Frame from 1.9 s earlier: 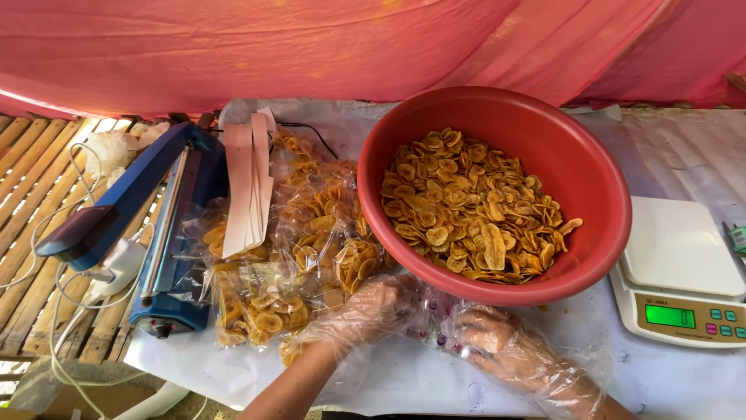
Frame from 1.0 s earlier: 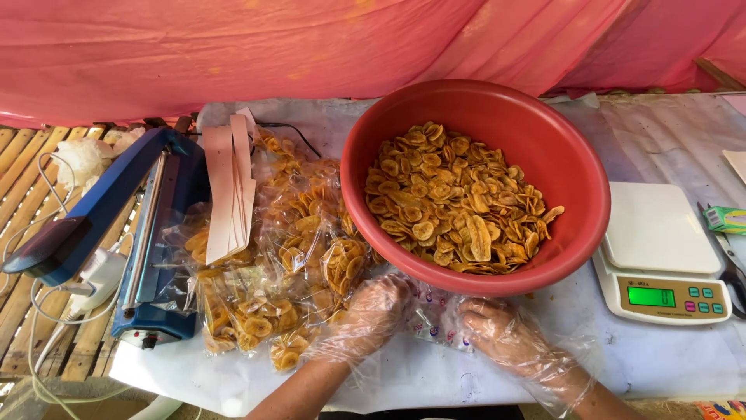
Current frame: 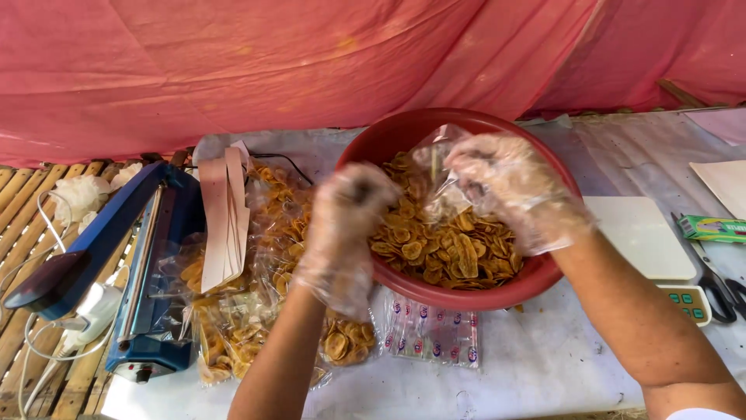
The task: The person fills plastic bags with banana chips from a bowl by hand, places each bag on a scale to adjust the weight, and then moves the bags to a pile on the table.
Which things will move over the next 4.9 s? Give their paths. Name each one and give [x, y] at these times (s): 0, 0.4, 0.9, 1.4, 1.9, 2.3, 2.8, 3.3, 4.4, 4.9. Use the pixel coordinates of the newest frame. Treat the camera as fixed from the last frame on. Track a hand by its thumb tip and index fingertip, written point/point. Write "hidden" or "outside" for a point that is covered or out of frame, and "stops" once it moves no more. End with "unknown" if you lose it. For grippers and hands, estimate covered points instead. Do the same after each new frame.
clear plastic bag: [441, 173] [445, 173] [449, 194] [447, 205] [460, 203] [456, 200] [458, 202] [462, 205] [469, 209] [468, 211]
left hand: [405, 203]/[403, 199] [427, 185]/[437, 177] [442, 180]/[432, 194] [438, 183]/[423, 191] [465, 171]/[452, 172] [448, 156]/[450, 157] [443, 174]/[448, 173] [447, 171]/[449, 170] [457, 187]/[455, 179] [448, 191]/[455, 182]
right hand: [455, 166]/[449, 164] [472, 175]/[465, 170] [461, 200]/[463, 184] [477, 183]/[483, 184] [493, 213]/[468, 182] [474, 216]/[461, 198] [506, 245]/[483, 220] [514, 221]/[493, 200] [499, 223]/[470, 200] [474, 205]/[472, 197]

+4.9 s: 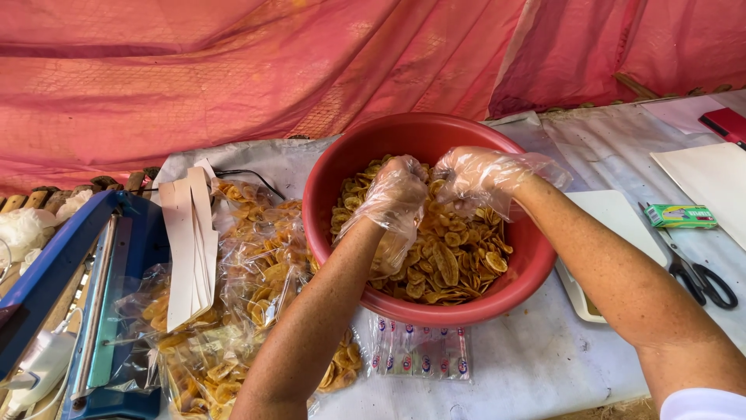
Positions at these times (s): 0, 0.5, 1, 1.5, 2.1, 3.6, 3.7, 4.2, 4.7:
clear plastic bag: [436, 208] [423, 205] [431, 208] [434, 205] [427, 202] [426, 193] [423, 190] stops
left hand: [416, 189]/[421, 180] [398, 186]/[400, 174] [411, 185]/[414, 179] [419, 185]/[419, 186] [407, 180]/[404, 168] [414, 176]/[402, 181] [404, 173]/[403, 179] [402, 169]/[401, 173] [413, 172]/[405, 173]
right hand: [441, 201]/[439, 194] [440, 186]/[430, 175] [420, 198]/[410, 192] [446, 170]/[443, 174] [450, 178]/[438, 177] [438, 157]/[437, 167] [450, 149]/[446, 164] [451, 239]/[454, 215] [476, 179]/[463, 166]

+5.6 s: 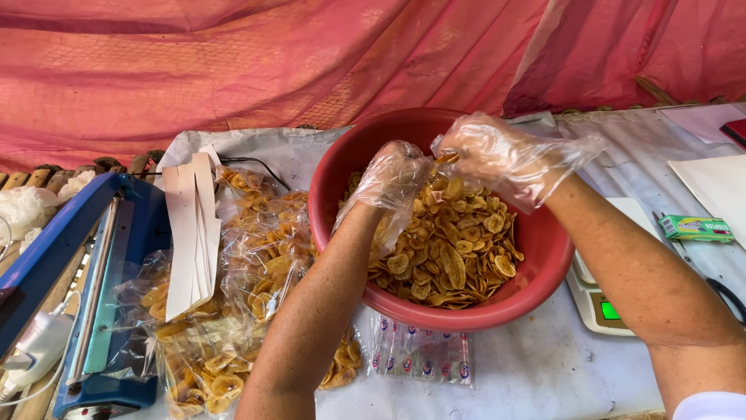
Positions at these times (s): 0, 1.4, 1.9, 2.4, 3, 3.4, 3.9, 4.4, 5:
clear plastic bag: [438, 189] [433, 201] [419, 198] [417, 200] [417, 207] [413, 201] [415, 201] [421, 201] [424, 202]
left hand: [424, 168]/[422, 175] [407, 199]/[412, 195] [402, 195]/[405, 188] [407, 190]/[406, 183] [404, 186]/[409, 179] [397, 187]/[401, 179] [398, 188]/[401, 182] [408, 178]/[405, 178] [415, 194]/[414, 189]
right hand: [453, 162]/[440, 145] [456, 183]/[446, 168] [429, 171]/[420, 159] [420, 183]/[410, 177] [419, 205]/[410, 191] [422, 183]/[407, 155] [425, 177]/[423, 183] [433, 181]/[435, 177] [448, 183]/[439, 173]

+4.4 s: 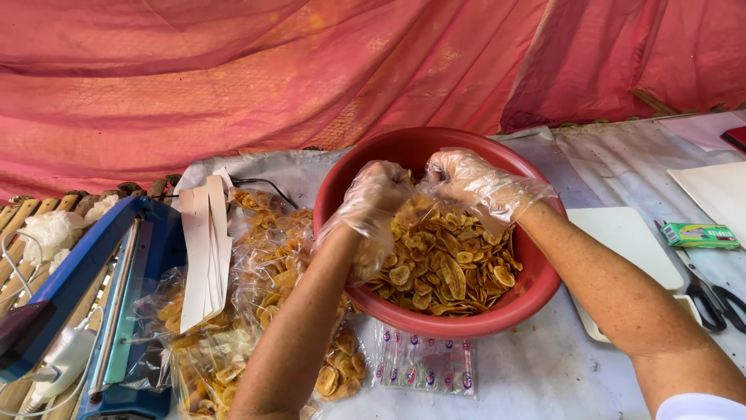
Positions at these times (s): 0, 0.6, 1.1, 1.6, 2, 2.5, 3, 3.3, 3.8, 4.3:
clear plastic bag: [420, 210] [422, 211] [417, 217] [422, 218] [425, 234] [422, 230] [421, 219] stops
left hand: [406, 188]/[403, 188] [413, 204]/[413, 199] [411, 193]/[414, 189] [412, 194]/[426, 187] [409, 224]/[413, 220] [431, 228]/[426, 219] [419, 207]/[417, 190] [405, 179]/[407, 170] [404, 171]/[402, 161] [423, 201]/[425, 192]
right hand: [431, 190]/[433, 186] [445, 192]/[437, 182] [445, 229]/[441, 223] [442, 211]/[435, 204] [448, 225]/[441, 222] [442, 227]/[433, 212] [433, 214]/[437, 209] [435, 207]/[443, 204] [445, 204]/[438, 202] [437, 205]/[421, 179]

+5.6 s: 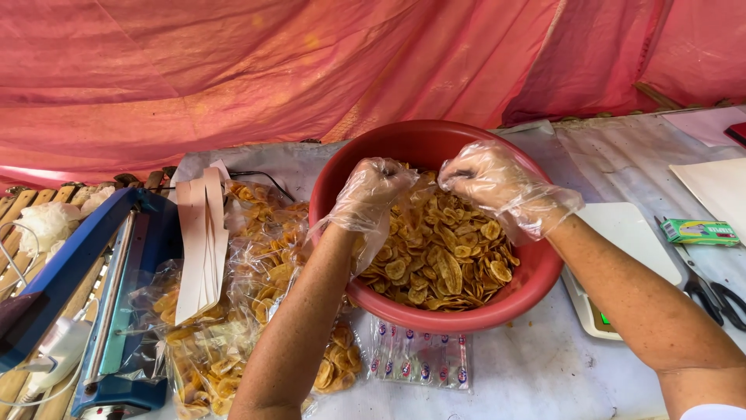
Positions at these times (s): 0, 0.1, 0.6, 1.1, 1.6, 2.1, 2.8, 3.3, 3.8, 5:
left hand: [409, 177]/[410, 181] [408, 182]/[409, 183] [407, 191]/[407, 189] [407, 187]/[399, 183] [401, 185]/[406, 184] [411, 204]/[414, 194] [412, 202]/[419, 187] [412, 201]/[419, 190] [408, 198]/[414, 185] [405, 205]/[418, 184]
right hand: [446, 195]/[437, 189] [442, 197]/[432, 192] [425, 214]/[414, 207] [460, 207]/[454, 198] [482, 248]/[462, 234] [456, 263]/[428, 227] [439, 191]/[425, 177] [446, 187]/[423, 176] [447, 208]/[437, 188] [436, 187]/[421, 158]

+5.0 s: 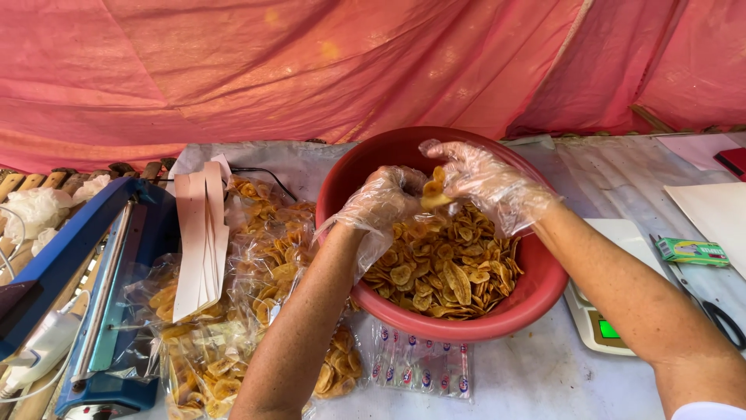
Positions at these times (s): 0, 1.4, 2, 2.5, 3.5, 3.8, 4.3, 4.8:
left hand: [415, 208]/[428, 188] [406, 209]/[435, 194] [416, 199]/[418, 194] [423, 206]/[428, 198] [422, 213]/[435, 203] [419, 209]/[429, 203] [412, 200]/[420, 191] [412, 197]/[423, 190]
right hand: [447, 193]/[433, 162] [454, 205]/[450, 198] [454, 209]/[450, 200] [448, 240]/[473, 237] [451, 188]/[422, 172] [439, 212]/[419, 190] [460, 208]/[457, 198] [464, 215]/[463, 211]

